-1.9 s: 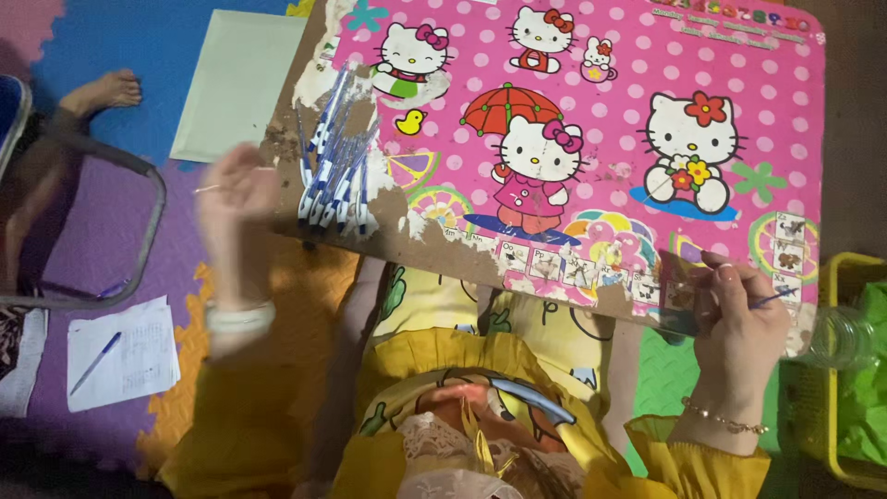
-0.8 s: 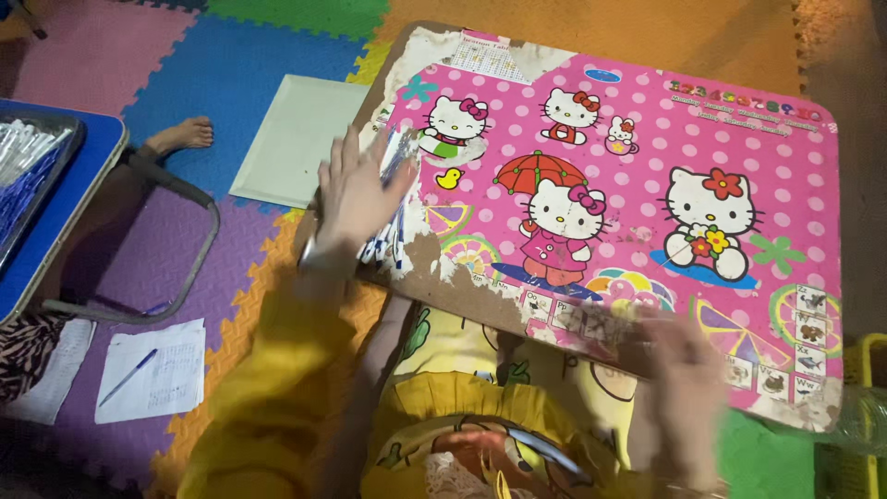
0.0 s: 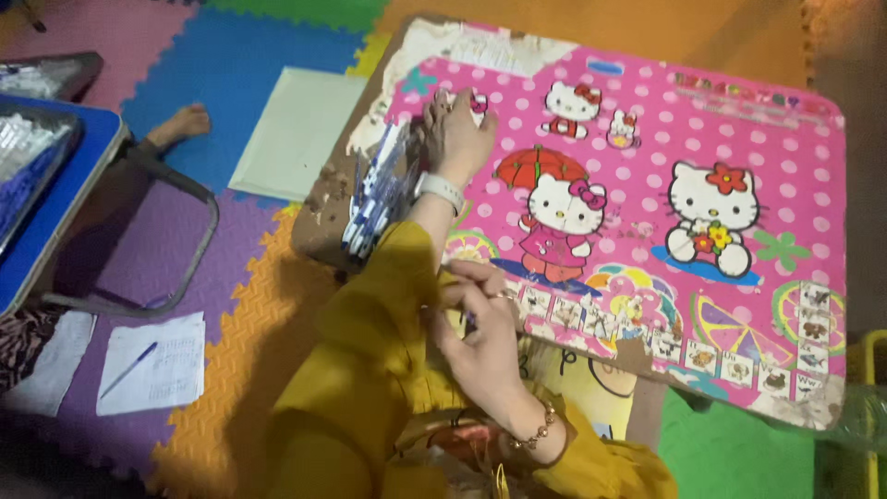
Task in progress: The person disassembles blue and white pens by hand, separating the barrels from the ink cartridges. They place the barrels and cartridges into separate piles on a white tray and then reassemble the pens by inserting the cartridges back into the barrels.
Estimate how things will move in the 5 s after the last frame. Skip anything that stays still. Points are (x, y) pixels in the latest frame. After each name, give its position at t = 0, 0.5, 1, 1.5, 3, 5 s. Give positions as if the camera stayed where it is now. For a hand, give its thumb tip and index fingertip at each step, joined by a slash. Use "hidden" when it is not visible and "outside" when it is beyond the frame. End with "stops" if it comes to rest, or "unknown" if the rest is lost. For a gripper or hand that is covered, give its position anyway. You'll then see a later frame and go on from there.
thin blue ink cartridge: (470, 326) (460, 355) (449, 387) (438, 421) (679, 419) (585, 438)
left hand: (491, 114)/(469, 88) (487, 101)/(477, 94) (497, 90)/(490, 86) (501, 79)/(500, 70) (388, 352)/(394, 336) unknown
right hand: (432, 310)/(437, 310) (421, 330)/(435, 319) (419, 343)/(453, 352) (415, 384)/(389, 374) (632, 374)/(635, 373) (576, 415)/(580, 396)

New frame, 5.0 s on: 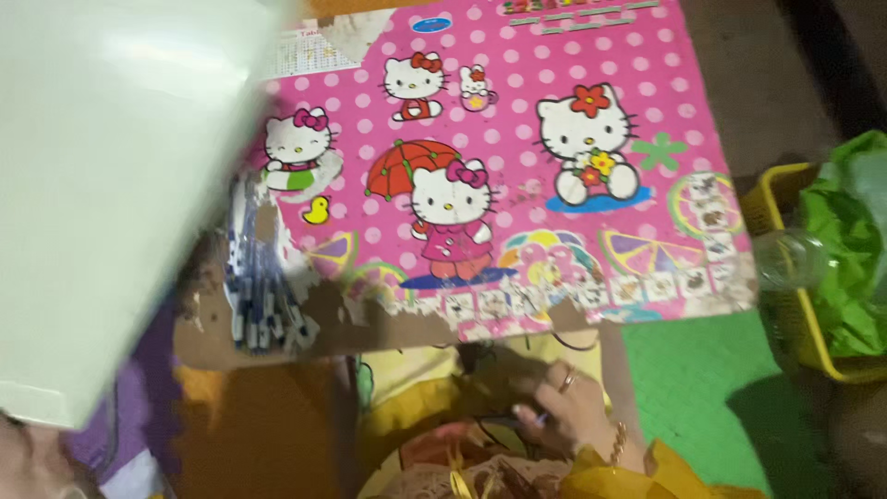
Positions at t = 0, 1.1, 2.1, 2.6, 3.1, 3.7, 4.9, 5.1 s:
thin blue ink cartridge: (541, 416) (551, 339) (435, 302) (397, 380) (359, 457) (429, 408) stops
blue and white pen: hidden hidden (344, 308) (362, 277) (260, 222) (384, 388) stops
right hand: (524, 400)/(519, 382) (521, 326)/(517, 315) (429, 306)/(428, 299) (390, 296)/(391, 289) (344, 471)/(355, 465) (413, 419)/(398, 408) (413, 417)/(404, 410) (415, 417)/(406, 409)

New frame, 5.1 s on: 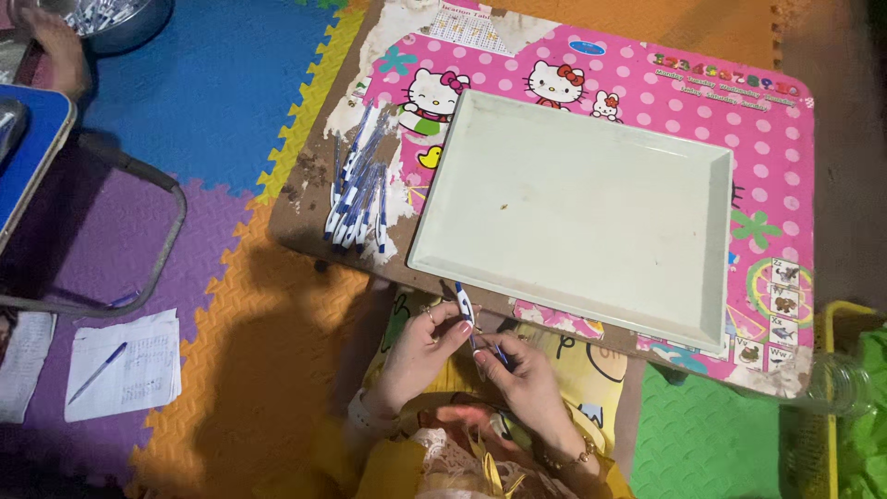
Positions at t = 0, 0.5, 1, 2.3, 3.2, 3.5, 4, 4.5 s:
large steel bowl of pens: (100, 17) (100, 17) (100, 17) (100, 17) (100, 17) (100, 17) (100, 17) outside
thin blue ink cartridge: (500, 355) (500, 355) (498, 353) (511, 279) (567, 254) (556, 247) (555, 254) (558, 257)
blue and white pen: (468, 316) (468, 316) (467, 316) (396, 177) (401, 188) stops
left hand: (466, 324)/(474, 319) (468, 325)/(475, 324) (467, 325)/(475, 323) (408, 203)/(396, 194) (233, 143)/(232, 127) (225, 144)/(226, 139) (256, 129)/(253, 125) (275, 111)/(250, 68)
right hand: (479, 355)/(473, 346) (478, 356)/(472, 348) (478, 354)/(472, 350) (489, 278)/(484, 260) (574, 262)/(561, 247) (564, 253)/(551, 241) (557, 259)/(549, 247) (560, 258)/(551, 253)

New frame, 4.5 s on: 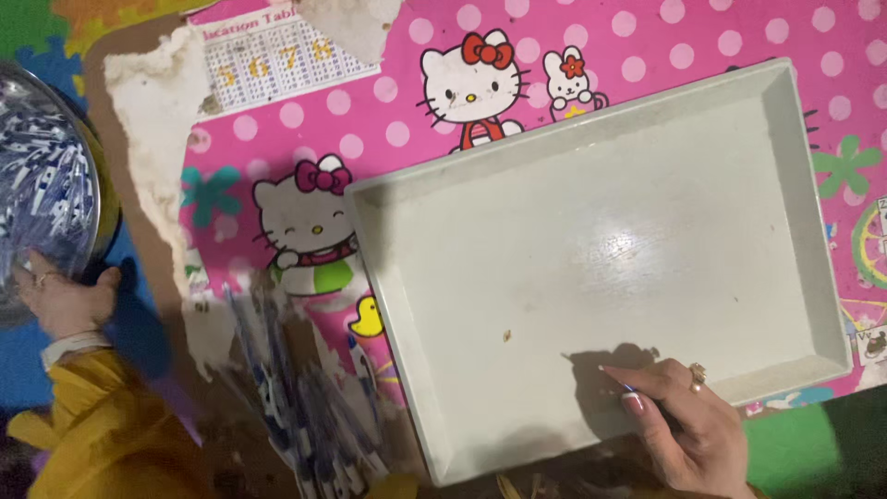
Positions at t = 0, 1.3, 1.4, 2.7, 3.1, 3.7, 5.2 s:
large steel bowl of pens: (35, 191) (127, 351) (128, 351) outside outside (182, 155) (247, 318)
thin blue ink cartridge: (626, 388) (621, 409) (624, 411) (598, 481) (634, 468) (649, 468) (654, 481)
left hand: (113, 275)/(23, 253) (173, 495)/(235, 434) (192, 472)/(231, 427) outside outside/(78, 423) (108, 402)/(161, 362) (298, 288)/(278, 158)
right hand: (634, 397)/(610, 376) (633, 423)/(608, 396) (633, 423)/(609, 397) (580, 481)/(592, 462) (619, 470)/(634, 449) (644, 476)/(661, 463) (646, 482)/(656, 470)

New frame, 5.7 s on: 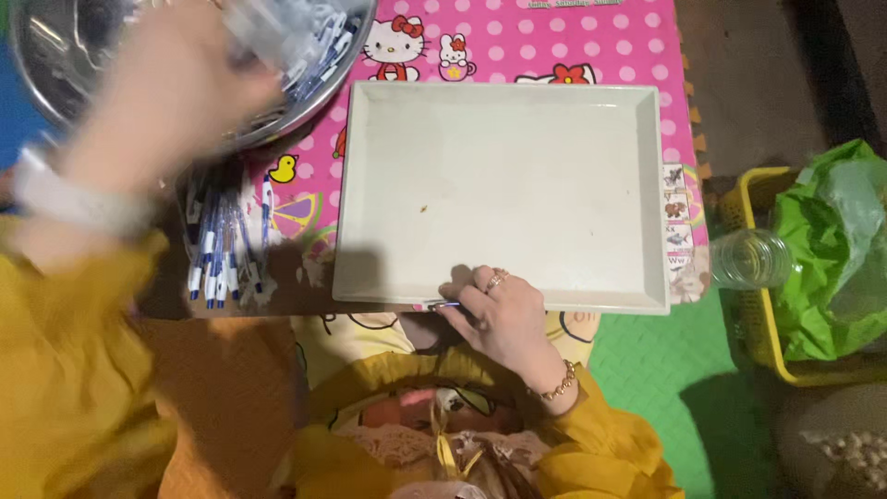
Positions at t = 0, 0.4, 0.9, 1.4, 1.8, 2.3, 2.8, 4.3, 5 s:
large steel bowl of pens: (194, 49) (194, 49) (194, 49) (194, 49) (194, 49) (194, 49) (194, 49) (196, 98) (176, 27)
thin blue ink cartridge: (443, 304) (449, 306) (445, 305) (448, 306) (449, 306) (449, 306) (447, 316) (427, 318) (422, 329)
bunch of blue and white pens: (222, 243) (222, 243) (222, 243) (217, 200) (210, 213) (199, 267) (399, 204) (345, 261) (345, 261)
handful of blue and white pens: (266, 35) (445, 200) (412, 226) stops
left hand: (279, 68)/(275, 20) (450, 251)/(431, 221) (300, 235)/(203, 177) (232, 220)/(209, 179) (218, 215)/(189, 184) (217, 248)/(200, 230) (386, 234)/(407, 163) (223, 153)/(208, 148) (267, 196)/(266, 174)
right hand: (439, 305)/(459, 301) (445, 309)/(452, 297) (442, 307)/(444, 297) (444, 308)/(454, 301) (446, 309)/(451, 298) (446, 308)/(452, 297) (442, 311)/(451, 305) (419, 309)/(431, 301) (415, 319)/(424, 309)

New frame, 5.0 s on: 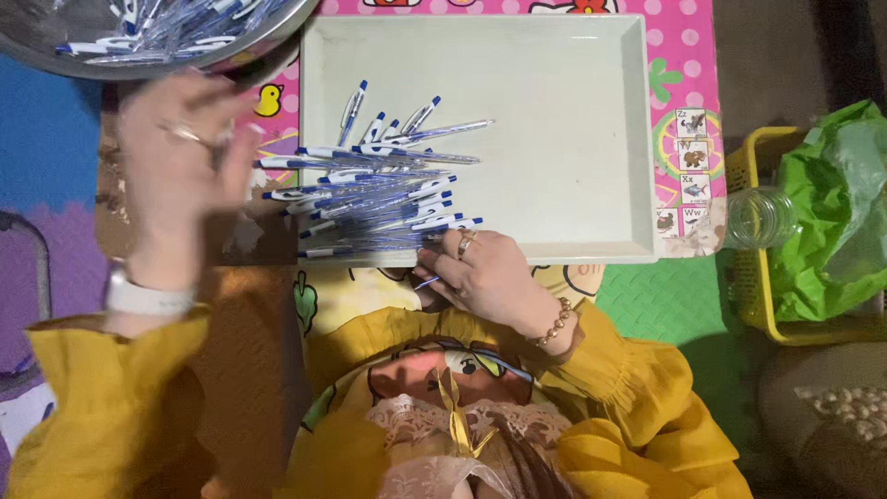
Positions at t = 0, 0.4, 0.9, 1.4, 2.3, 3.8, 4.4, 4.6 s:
thin blue ink cartridge: (427, 281) (427, 271) (446, 130) (430, 110) (432, 129) (532, 107) hidden hidden
blue and white pen: hidden hidden (415, 118) (395, 97) (421, 123) (517, 91) (428, 82) (410, 75)
left hand: (254, 125)/(252, 98) (395, 144)/(393, 136) (402, 116)/(392, 89) (398, 110)/(407, 104) (425, 139)/(424, 120) (511, 130)/(504, 97) (419, 121)/(413, 89) (387, 103)/(394, 80)
right hand: (420, 270)/(429, 260) (418, 277)/(427, 256) (447, 139)/(442, 126) (430, 130)/(422, 112) (437, 132)/(435, 122) (527, 109)/(521, 99) (436, 108)/(434, 98) (442, 108)/(443, 98)

